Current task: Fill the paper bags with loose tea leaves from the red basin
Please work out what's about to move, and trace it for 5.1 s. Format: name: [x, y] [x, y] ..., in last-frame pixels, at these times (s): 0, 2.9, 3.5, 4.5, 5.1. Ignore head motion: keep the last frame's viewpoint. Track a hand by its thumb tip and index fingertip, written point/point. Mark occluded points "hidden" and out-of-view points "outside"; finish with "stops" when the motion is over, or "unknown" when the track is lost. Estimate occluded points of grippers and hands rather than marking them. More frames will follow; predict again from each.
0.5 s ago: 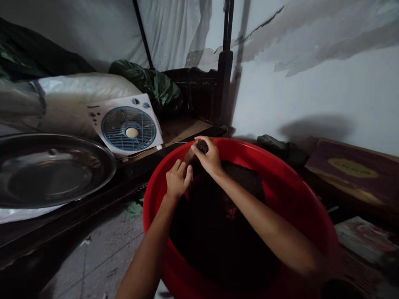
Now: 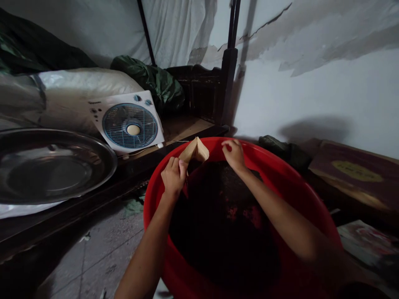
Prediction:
red and tan paper bag: [193, 159] [203, 160] [204, 165] [191, 161] [190, 161]
left hand: [180, 161]/[183, 168] [189, 158]/[191, 166] [194, 164]/[195, 172] [172, 161]/[177, 170] [176, 162]/[182, 168]
right hand: [226, 148]/[221, 145] [256, 263]/[237, 242] [218, 130]/[216, 131] [223, 262]/[211, 247] [199, 131]/[203, 127]

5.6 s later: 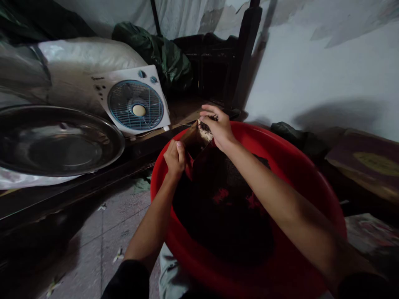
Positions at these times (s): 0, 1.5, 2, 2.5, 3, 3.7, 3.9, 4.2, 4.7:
red and tan paper bag: [195, 144] [197, 149] [199, 145] [199, 144] [204, 143] [202, 142] [195, 139] [198, 137] [202, 139]
left hand: [179, 143]/[185, 150] [185, 144]/[189, 152] [184, 144]/[190, 150] [185, 142]/[190, 150] [190, 145]/[193, 152] [189, 144]/[190, 152] [183, 140]/[185, 148] [189, 142]/[187, 147] [201, 160]/[188, 150]
right hand: [200, 112]/[202, 105] [204, 113]/[207, 114] [216, 163]/[216, 162] [217, 232]/[209, 212] [233, 134]/[231, 137] [220, 117]/[218, 113] [226, 182]/[223, 176] [263, 231]/[251, 210] [295, 243]/[284, 236]

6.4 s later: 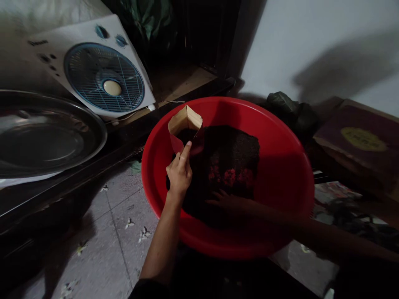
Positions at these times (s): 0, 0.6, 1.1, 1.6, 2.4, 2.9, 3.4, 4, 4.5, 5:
red and tan paper bag: [186, 131] [192, 132] [192, 137] [193, 134] [193, 135] [195, 132] [193, 131] [192, 131] [191, 136] [212, 154]
left hand: [186, 156]/[188, 142] [194, 157]/[193, 146] [197, 159]/[199, 148] [197, 159]/[199, 149] [195, 159]/[197, 148] [197, 158]/[198, 147] [194, 158]/[194, 148] [193, 158]/[191, 147] [194, 159]/[193, 154] [207, 179]/[213, 182]
right hand: [231, 222]/[206, 202] [228, 127]/[231, 118] [193, 100]/[190, 94] [203, 124]/[199, 125] [225, 127]/[220, 121] [201, 209]/[201, 188] [238, 222]/[224, 214] [244, 199]/[244, 195] [192, 116]/[190, 111] [226, 160]/[226, 160]

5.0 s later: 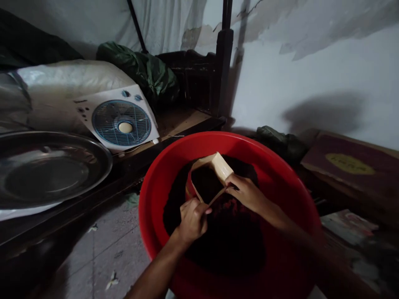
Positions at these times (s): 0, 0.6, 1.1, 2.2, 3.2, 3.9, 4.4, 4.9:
red and tan paper bag: [209, 180] [236, 176] [242, 173] [230, 173] [231, 181] [234, 176] [256, 181] [256, 183]
left hand: [205, 206]/[211, 208] [190, 181]/[190, 177] [195, 214]/[197, 198] [193, 188]/[195, 175] [235, 175]/[235, 157] [197, 240]/[204, 208] [194, 228]/[204, 211] [197, 197]/[207, 197]
right hand: [223, 186]/[223, 187] [252, 176]/[253, 176] [261, 169]/[258, 171] [246, 169]/[247, 174] [241, 173]/[242, 176] [253, 187]/[251, 179] [272, 196]/[278, 179] [271, 196]/[276, 179]

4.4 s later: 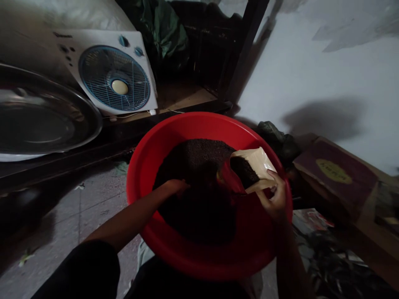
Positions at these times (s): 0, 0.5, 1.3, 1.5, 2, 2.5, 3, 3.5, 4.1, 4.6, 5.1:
red and tan paper bag: [246, 171] [245, 173] [241, 169] [242, 170] [241, 168] [241, 169] [234, 165] [231, 170] [221, 177] [217, 175] [216, 179]
left hand: [177, 202]/[189, 189] [185, 176]/[195, 177] unknown
right hand: [256, 186]/[266, 172] [255, 186]/[265, 172] [251, 184]/[260, 170] [250, 184]/[259, 170] [249, 183]/[258, 170] [253, 181]/[255, 173] [243, 169]/[243, 172] [242, 172]/[242, 168] [244, 182]/[245, 184] [238, 181]/[242, 181] [238, 183]/[240, 188]

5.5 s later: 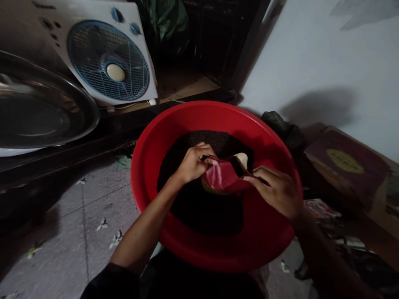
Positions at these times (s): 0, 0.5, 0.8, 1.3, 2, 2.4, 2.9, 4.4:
red and tan paper bag: [227, 174] [232, 174] [230, 173] [224, 176] [234, 172] [234, 170] [230, 167] [234, 181]
left hand: [217, 158]/[217, 165] [226, 169]/[229, 159] [216, 160]/[221, 160] [217, 161]/[224, 159] [212, 157]/[221, 155] [211, 152]/[214, 150] [198, 141]/[200, 135] [233, 175]/[237, 162]
right hand: [247, 177]/[253, 182] [235, 184]/[241, 154] [241, 177]/[244, 177] [234, 170]/[224, 175] [269, 142]/[270, 133] [272, 153]/[266, 150] [259, 173]/[259, 175] [234, 185]/[241, 155]

